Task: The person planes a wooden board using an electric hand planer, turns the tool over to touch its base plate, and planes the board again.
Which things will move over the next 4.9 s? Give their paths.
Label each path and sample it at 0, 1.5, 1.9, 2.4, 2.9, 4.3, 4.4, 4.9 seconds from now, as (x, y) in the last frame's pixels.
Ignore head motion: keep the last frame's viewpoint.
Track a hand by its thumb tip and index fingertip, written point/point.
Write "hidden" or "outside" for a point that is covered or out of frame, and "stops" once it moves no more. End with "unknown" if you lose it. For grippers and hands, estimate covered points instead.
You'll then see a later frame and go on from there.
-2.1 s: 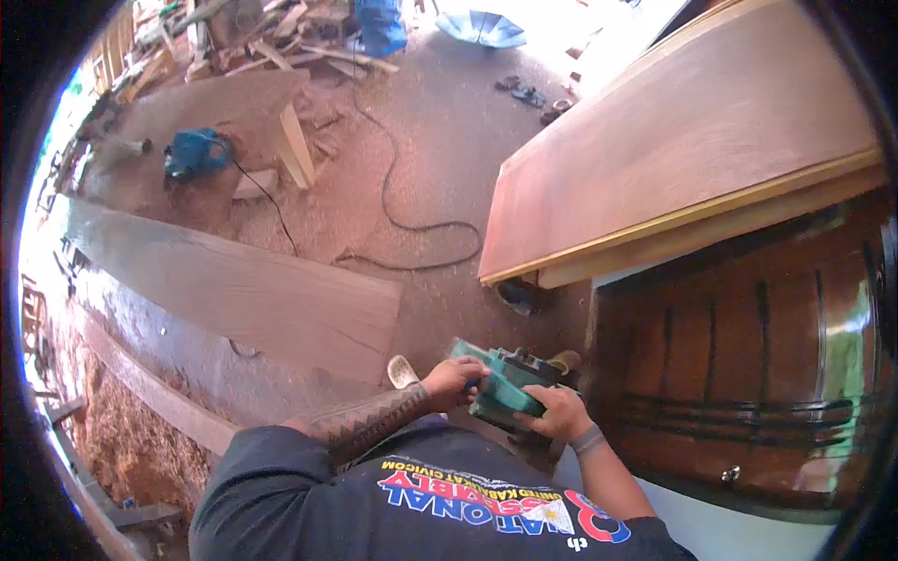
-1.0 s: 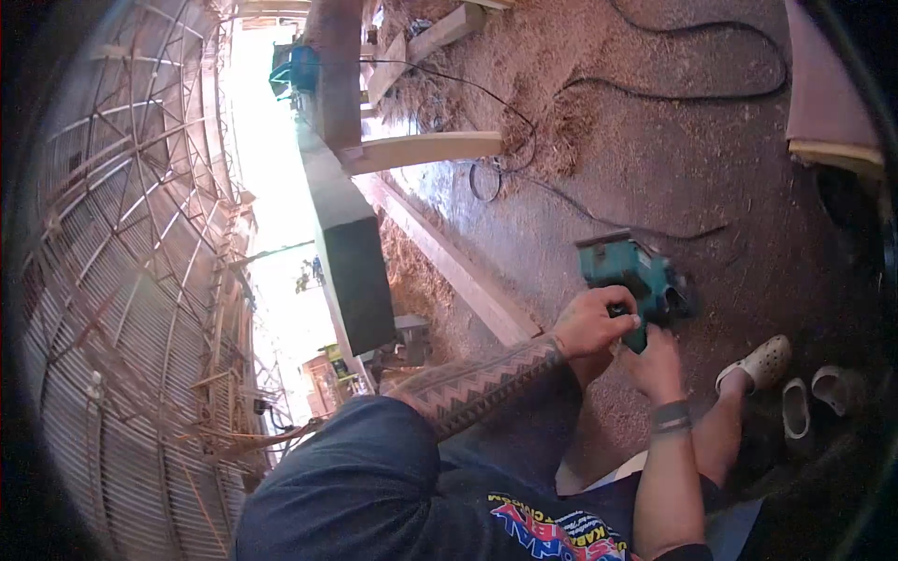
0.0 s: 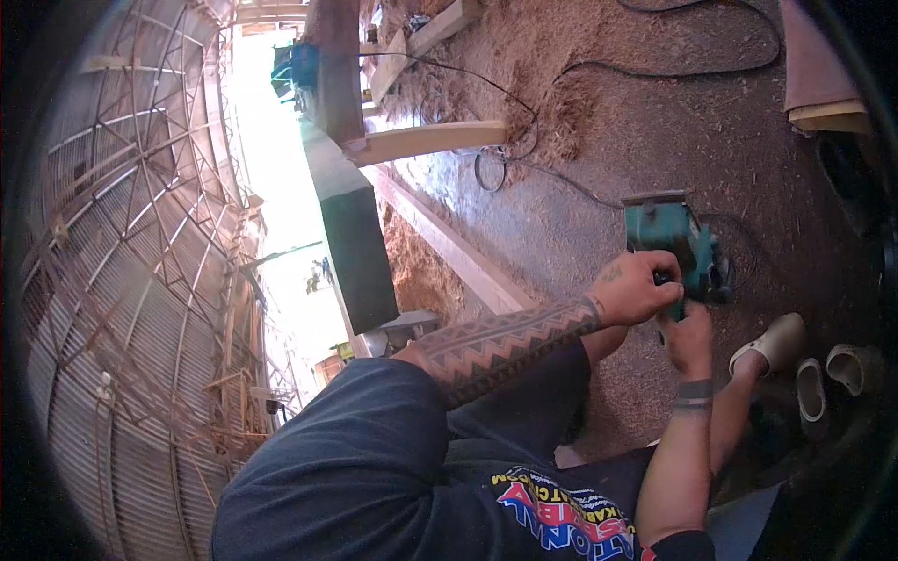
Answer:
green electric hand planer: (673, 252) (576, 359) hidden (180, 399) (243, 305) (256, 199) (264, 187) (285, 156)
black power cord of the green planer: (575, 184) (575, 184) (618, 394) (398, 388) (325, 305) (315, 301) (312, 296) (286, 225)
left hand: (675, 292)/(669, 282) (516, 319)/(516, 277) (668, 543)/(724, 515) (342, 340)/(349, 343) (291, 245)/(296, 239) (301, 214)/(305, 208) (304, 213)/(306, 208) (292, 215)/(304, 209)
right hand: (654, 307)/(665, 308) (550, 484)/(623, 422) unknown

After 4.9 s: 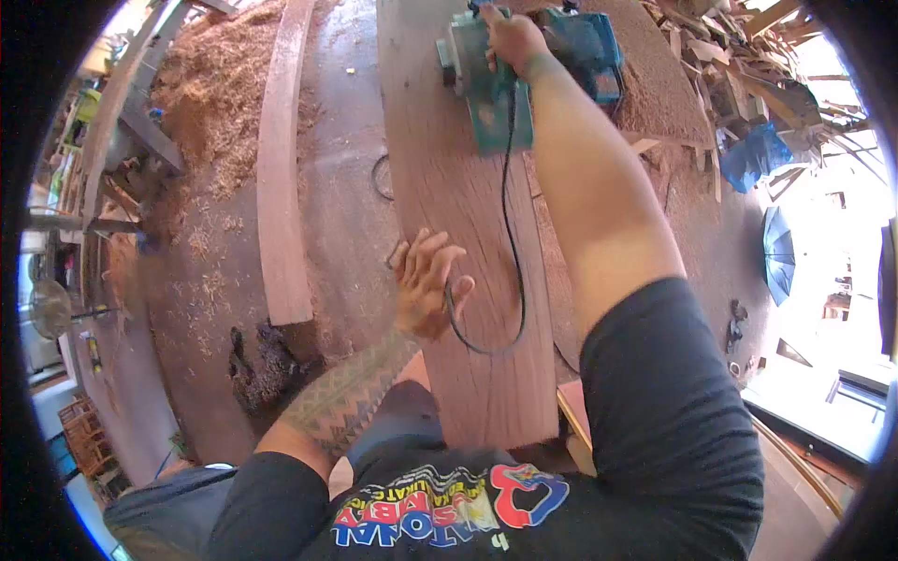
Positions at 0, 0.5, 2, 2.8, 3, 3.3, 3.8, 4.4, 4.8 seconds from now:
green electric hand planer: (487, 70) (547, 354) (492, 72) (560, 465) (559, 431) (549, 336) (498, 123) (530, 294) (553, 463)
black power cord of the green planer: (498, 349) (431, 450) (478, 329) (468, 438) (454, 416) (444, 447) (470, 385) (433, 437) (457, 450)
left hand: (469, 275)/(457, 251) (458, 360)/(457, 352) (462, 221)/(452, 214) (484, 349)/(475, 336) (477, 303)/(469, 287) (472, 297)/(462, 280) (474, 302)/(462, 288) (422, 299)/(436, 297) (480, 353)/(472, 342)
right hand: (475, 14)/(484, 38) (572, 354)/(570, 349) (492, 33)/(499, 59) (569, 505)/(574, 493) (575, 466)/(577, 458) (575, 338)/(573, 341) (508, 61)/(513, 94) (557, 281)/(552, 286) (566, 500)/(567, 492)

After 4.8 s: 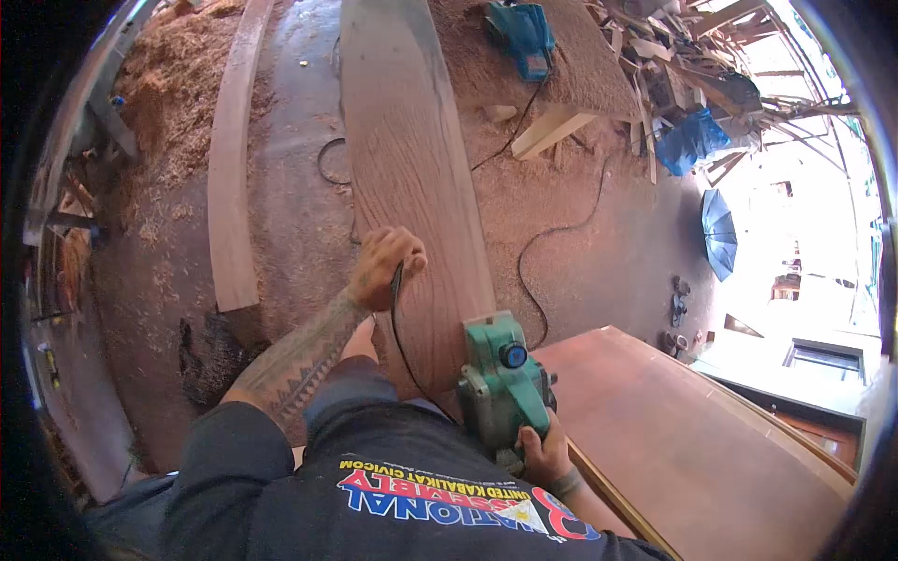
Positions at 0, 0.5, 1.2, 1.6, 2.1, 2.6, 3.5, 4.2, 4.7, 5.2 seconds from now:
green electric hand planer: (505, 388) (456, 189) (427, 55) (478, 344) (462, 312) (422, 136) (448, 308) (440, 300) (408, 134) (404, 71)
black power cord of the green planer: (406, 363) (386, 350) (401, 258) (317, 380) (339, 397) (363, 352) (325, 405) (338, 399) (375, 338) (365, 282)
left hand: (421, 258)/(414, 258) (394, 206)/(390, 206) (388, 209)/(387, 215) (334, 264)/(353, 277) (345, 286)/(364, 291) (308, 258)/(328, 270) (339, 289)/(364, 294) (347, 290)/(379, 305) (324, 275)/(357, 288) (295, 230)/(331, 244)
right hand: (525, 424)/(525, 420) (478, 167)/(480, 183) (438, 21)/(433, 23) (499, 371)/(501, 366) (486, 318)/(489, 318) (438, 94)/(442, 120) (472, 319)/(471, 320) (457, 305)/(461, 309) (416, 87)/(425, 107) (408, 28)/(411, 50)

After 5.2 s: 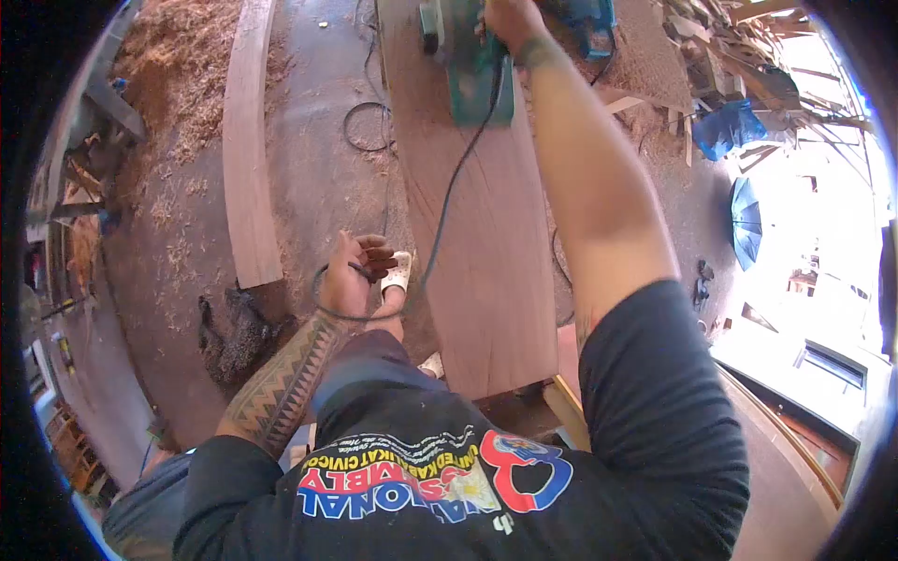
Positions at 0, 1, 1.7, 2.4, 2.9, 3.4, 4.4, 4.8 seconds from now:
green electric hand planer: (470, 45) (499, 316) (447, 33) (562, 403) (553, 271) (501, 37) (535, 387) (495, 159)
black power cord of the green planer: (421, 288) (404, 403) (409, 288) (443, 413) (435, 390) (466, 275) (402, 440) (421, 346)
left hand: (338, 230)/(380, 242) (371, 284)/(412, 291) (331, 241)/(377, 252) (491, 343)/(484, 328) (473, 268)/(467, 246) (432, 218)/(446, 233) (445, 361)/(436, 360) (385, 328)/(372, 316)
right hand: outside/(478, 19) (517, 312)/(523, 303) (449, 4)/outside (579, 432)/(580, 420) (580, 273)/(580, 265) outside (551, 414)/(554, 404) (514, 107)/(513, 128)

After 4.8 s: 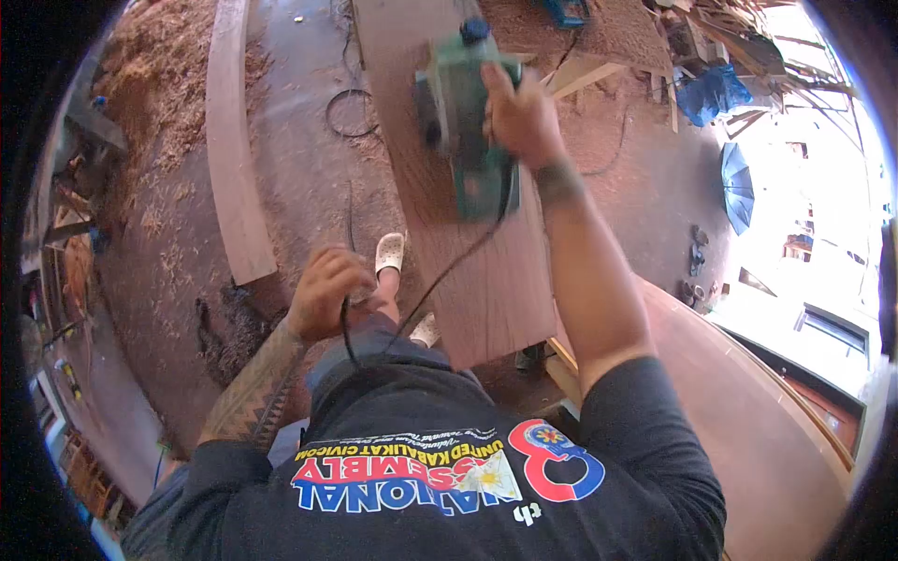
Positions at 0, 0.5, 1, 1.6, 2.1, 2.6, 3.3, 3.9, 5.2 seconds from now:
green electric hand planer: (473, 119) (447, 79) (509, 395) (443, 148) (415, 2) (488, 328) (440, 235) outside (462, 42)
black power cord of the green planer: (414, 309) (403, 332) (372, 370) (374, 339) (337, 175) (352, 326) (356, 341) (303, 123) (362, 233)
left hand: (378, 293)/(364, 283) (299, 286)/(310, 290) (350, 303)/(379, 301) (314, 242)/(358, 250) (266, 190)/(316, 192) (358, 256)/(397, 269) (351, 237)/(397, 251) (264, 171)/(312, 174) (368, 121)/(367, 146)
right hand: (487, 69)/(489, 90) (456, 19)/(458, 44) (524, 425)/(528, 412) (456, 119)/(469, 132) outside (514, 360)/(512, 361) (457, 224)/(467, 225) outside (474, 21)/(484, 33)

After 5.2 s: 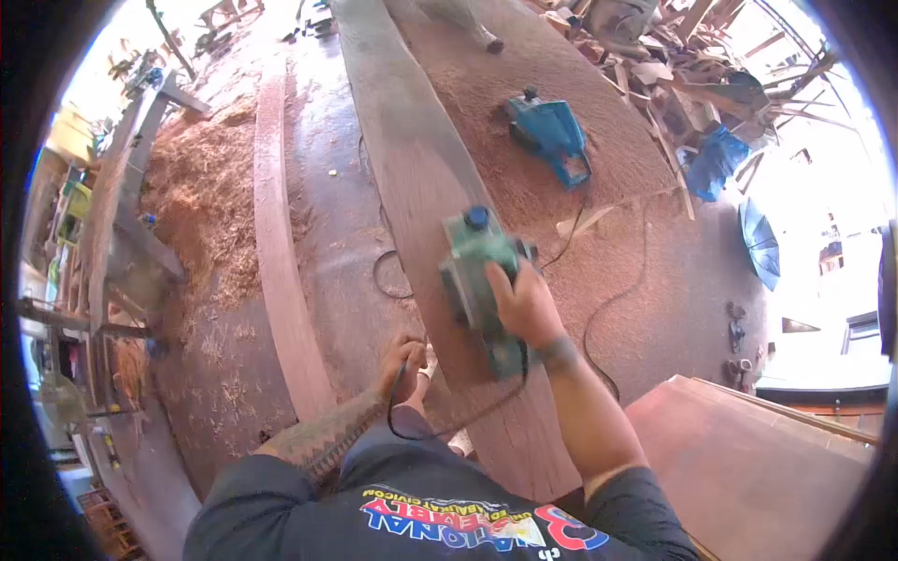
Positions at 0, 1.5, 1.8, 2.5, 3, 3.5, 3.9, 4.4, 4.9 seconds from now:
green electric hand planer: (485, 288) (554, 396) (487, 219) (462, 216) (546, 462) (430, 246) (400, 133) (524, 359) outside
black power cord of the green planer: (428, 436) (467, 409) (420, 340) (411, 377) (436, 448) (411, 410) (387, 305) (442, 371) (490, 480)
left hand: (421, 348)/(423, 364) (460, 340)/(461, 314) (428, 268)/(429, 249) (379, 292)/(389, 284) (447, 407)/(457, 406) (381, 349)/(392, 354) (337, 310)/(361, 323) (392, 317)/(393, 308) (467, 439)/(470, 429)
right hand: (492, 270)/(502, 267) (572, 417)/(576, 410) (485, 190)/(495, 189) (470, 199)/(469, 193) (558, 506)/(566, 493) (434, 221)/(452, 225) (385, 91)/(410, 106) (539, 385)/(549, 373) outside

